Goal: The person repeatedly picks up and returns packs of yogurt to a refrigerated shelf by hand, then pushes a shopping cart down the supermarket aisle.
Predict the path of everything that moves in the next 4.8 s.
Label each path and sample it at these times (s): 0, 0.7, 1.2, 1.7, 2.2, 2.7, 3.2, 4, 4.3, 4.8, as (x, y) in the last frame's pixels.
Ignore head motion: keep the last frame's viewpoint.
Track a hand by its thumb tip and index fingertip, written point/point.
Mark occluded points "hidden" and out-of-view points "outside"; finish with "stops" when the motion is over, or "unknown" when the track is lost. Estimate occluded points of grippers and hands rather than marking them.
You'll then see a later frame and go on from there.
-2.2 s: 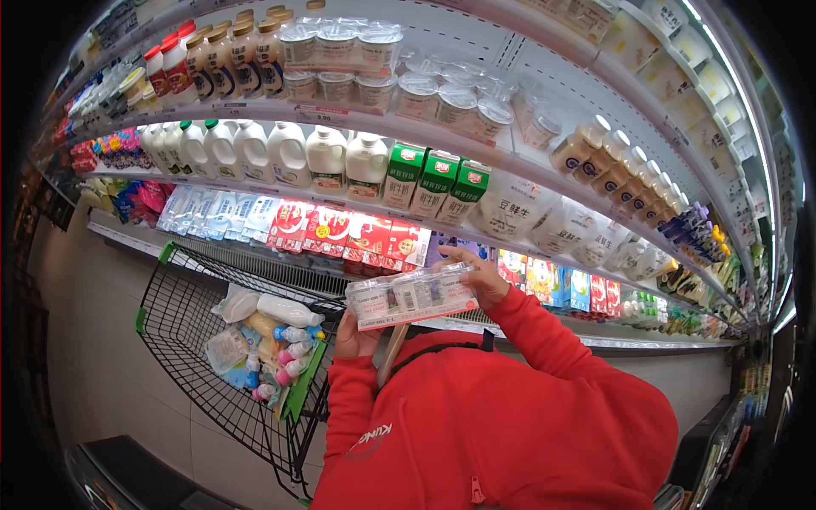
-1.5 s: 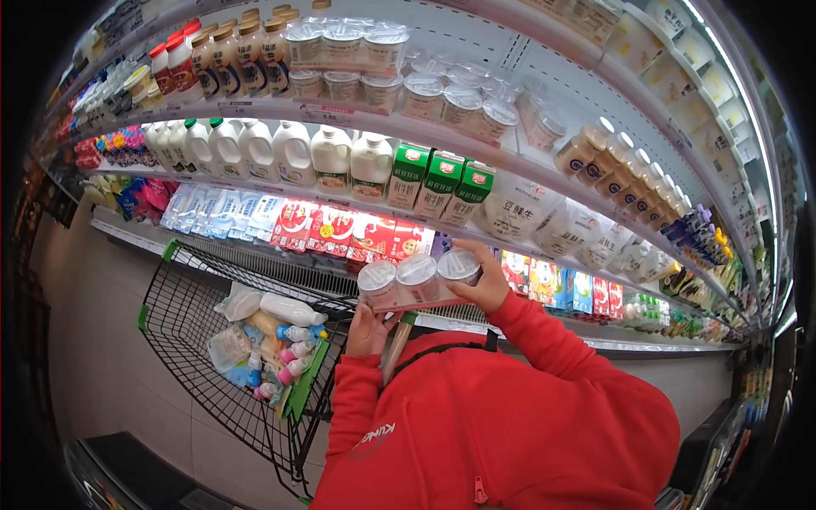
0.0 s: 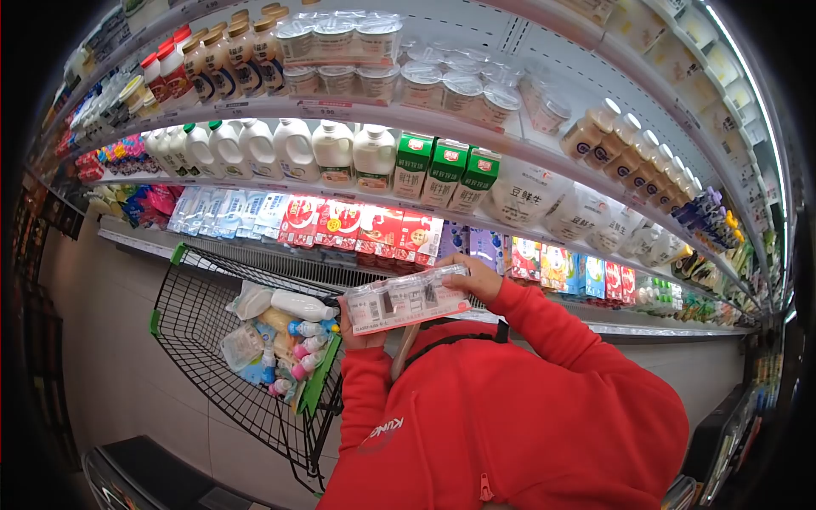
three-cup yogurt pack with pink tray: (407, 300) (464, 214) (570, 85) (561, 79) stops
three-cup yogurt pack with pink tray: (460, 94) (460, 94) (460, 94) (460, 94) (460, 94) (460, 94) (460, 92) (455, 155) (403, 281) (417, 290)
left hand: (336, 298)/(371, 282) (338, 298)/(368, 280) (357, 294)/(372, 284) (362, 297)/(367, 284) (366, 298)/(369, 285) (366, 301)/(370, 287) (368, 299)/(374, 286) (359, 298)/(368, 281) (336, 308)/(351, 279) (354, 304)/(359, 272)
right hand: (444, 281)/(438, 269) (505, 237)/(516, 199) (557, 96)/(586, 87) (557, 80)/(576, 66) (558, 84)/(569, 66) (559, 89)/(562, 67) (492, 116)/(499, 90) (506, 161)/(518, 143) (443, 266)/(446, 261) (457, 269)/(454, 260)

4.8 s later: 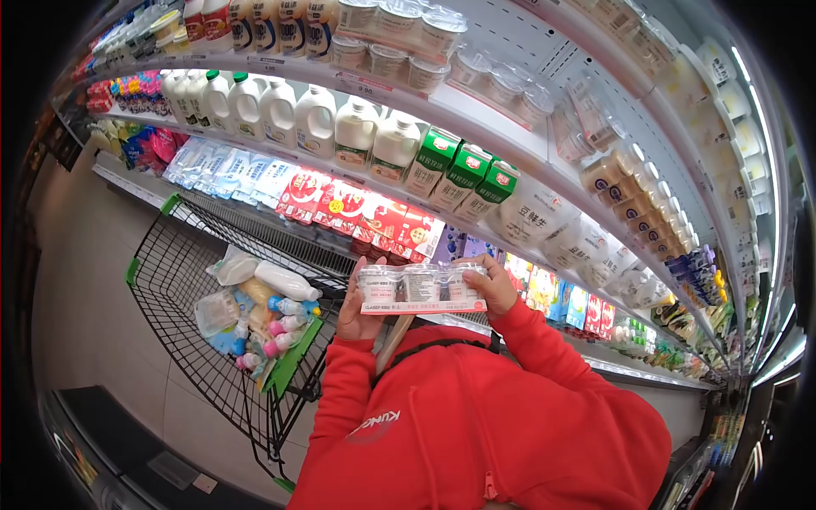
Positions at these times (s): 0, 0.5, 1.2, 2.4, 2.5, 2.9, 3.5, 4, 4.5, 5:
three-cup yogurt pack with pink tray: (422, 288) (433, 285) (421, 287) (417, 287) (418, 287) (417, 288) (417, 283) (388, 278) (416, 279) (590, 96)
left hand: (356, 291)/(364, 259) (375, 292)/(373, 262) (392, 300)/(422, 303) (398, 311)/(414, 295) unknown
right hand: (466, 275)/(463, 266) (474, 269)/(471, 255) (445, 282)/(421, 249) (424, 266)/(409, 244) (423, 266)/(410, 244) (423, 265)/(411, 246) (416, 286)/(417, 239) (420, 321)/(418, 268) (459, 291)/(450, 252) (590, 125)/(607, 113)

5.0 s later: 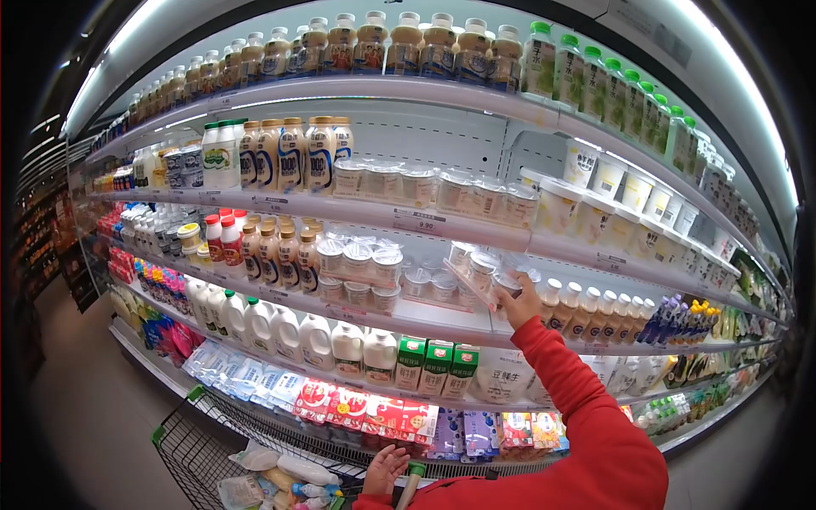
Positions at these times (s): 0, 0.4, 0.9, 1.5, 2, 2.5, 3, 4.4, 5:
three-cup yogurt pack with pink tray: (483, 275) (456, 252) (447, 254) (438, 260) stops
three-cup yogurt pack with pink tray: hidden hidden hidden (438, 264) (443, 251) (442, 305) (405, 458) stops
left hand: (389, 455)/(392, 447) (387, 457)/(389, 449) (392, 455)/(399, 445) (393, 454)/(400, 447) (397, 456)/(396, 450) (389, 454)/(393, 447) (368, 458)/(383, 441) (379, 454)/(378, 435) (360, 448)/(374, 435)
right hand: (498, 291)/(509, 274) (466, 250)/(475, 234) (457, 248)/(462, 231) (448, 271)/(444, 257) (453, 264)/(452, 240) (463, 330)/(460, 295) (418, 441)/(401, 454) (425, 448)/(415, 457) (430, 449)/(417, 459)

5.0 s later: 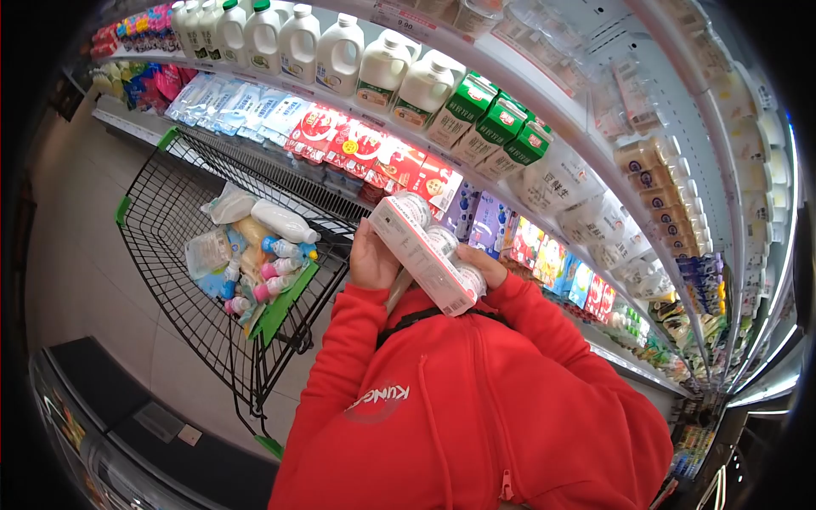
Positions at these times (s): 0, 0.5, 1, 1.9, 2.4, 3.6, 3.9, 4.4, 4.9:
three-cup yogurt pack with pink tray: (427, 254) (435, 254) (438, 249) (473, 229) (474, 230) (467, 218) (442, 233) (427, 234) (428, 236)
left hand: (367, 218)/(391, 202) (404, 229)/(388, 206) (385, 220)/(391, 204) (413, 241)/(412, 229) (411, 245)/(411, 229) (393, 231)/(401, 214) (353, 229)/(377, 210) (356, 236)/(368, 207) (350, 237)/(374, 201)
right hand: (461, 247)/(435, 252) (466, 248)/(443, 248) (468, 243)/(447, 243) (530, 219)/(520, 200) (533, 223)/(523, 199) (521, 245)/(547, 187) (506, 267)/(528, 196) (484, 261)/(487, 230) (484, 260)/(488, 231)

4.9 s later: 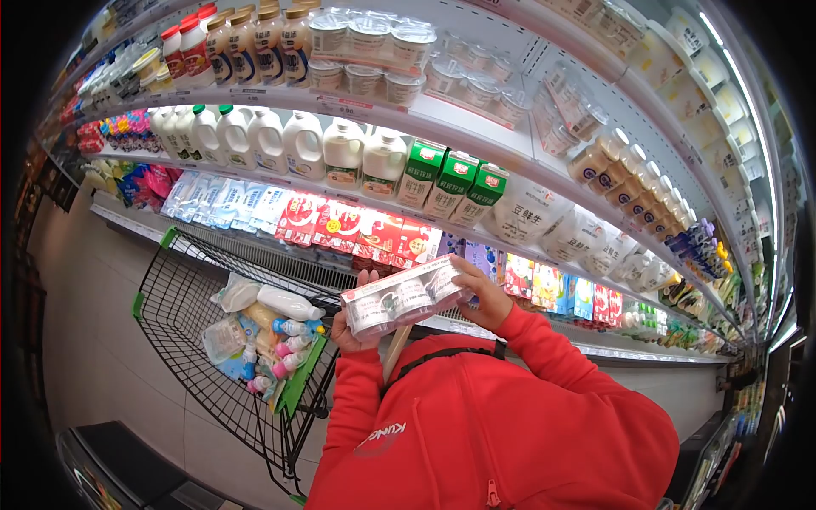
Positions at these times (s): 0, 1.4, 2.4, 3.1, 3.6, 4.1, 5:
three-cup yogurt pack with pink tray: (405, 297) (421, 295) (437, 316) (514, 59) (479, 58) (486, 74) (486, 74)
three-cup yogurt pack with pink tray: (477, 91) (477, 91) (477, 91) (477, 91) (477, 91) (475, 88) (424, 296)
left hand: (340, 310)/(356, 275) (353, 292)/(388, 295) (377, 311)/(400, 303) (402, 311)/(408, 295) (405, 315)/(415, 295) (398, 306)/(408, 292) (376, 304)/(390, 278)
right hand: (461, 306)/(455, 280) (473, 264)/(457, 286) (469, 319)/(450, 302) (534, 91)/(548, 56) (499, 75)/(502, 61) (486, 106)/(479, 75) (446, 295)/(433, 284)

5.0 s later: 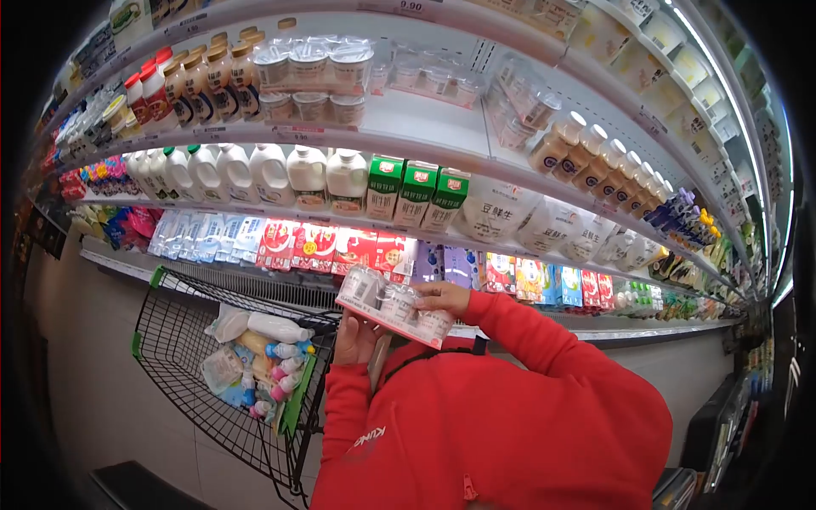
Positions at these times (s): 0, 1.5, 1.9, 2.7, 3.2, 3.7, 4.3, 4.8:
three-cup yogurt pack with pink tray: (395, 307) (386, 317) (391, 312) (394, 310) (398, 310) (397, 310) (406, 312) (441, 111)
left hand: (348, 321)/(360, 293) (324, 318)/(344, 288) (321, 315)/(347, 294) (347, 312)/(358, 296) (383, 333)/(374, 305) (375, 326)/(374, 307) (365, 319)/(368, 302) (385, 330)/(385, 302)
right hand: (416, 303)/(405, 294) (429, 310)/(408, 299) (430, 288)/(413, 298) (435, 282)/(418, 300) (437, 284)/(422, 295) (432, 295)/(419, 299) (444, 314)/(427, 290) (468, 126)/(467, 94)

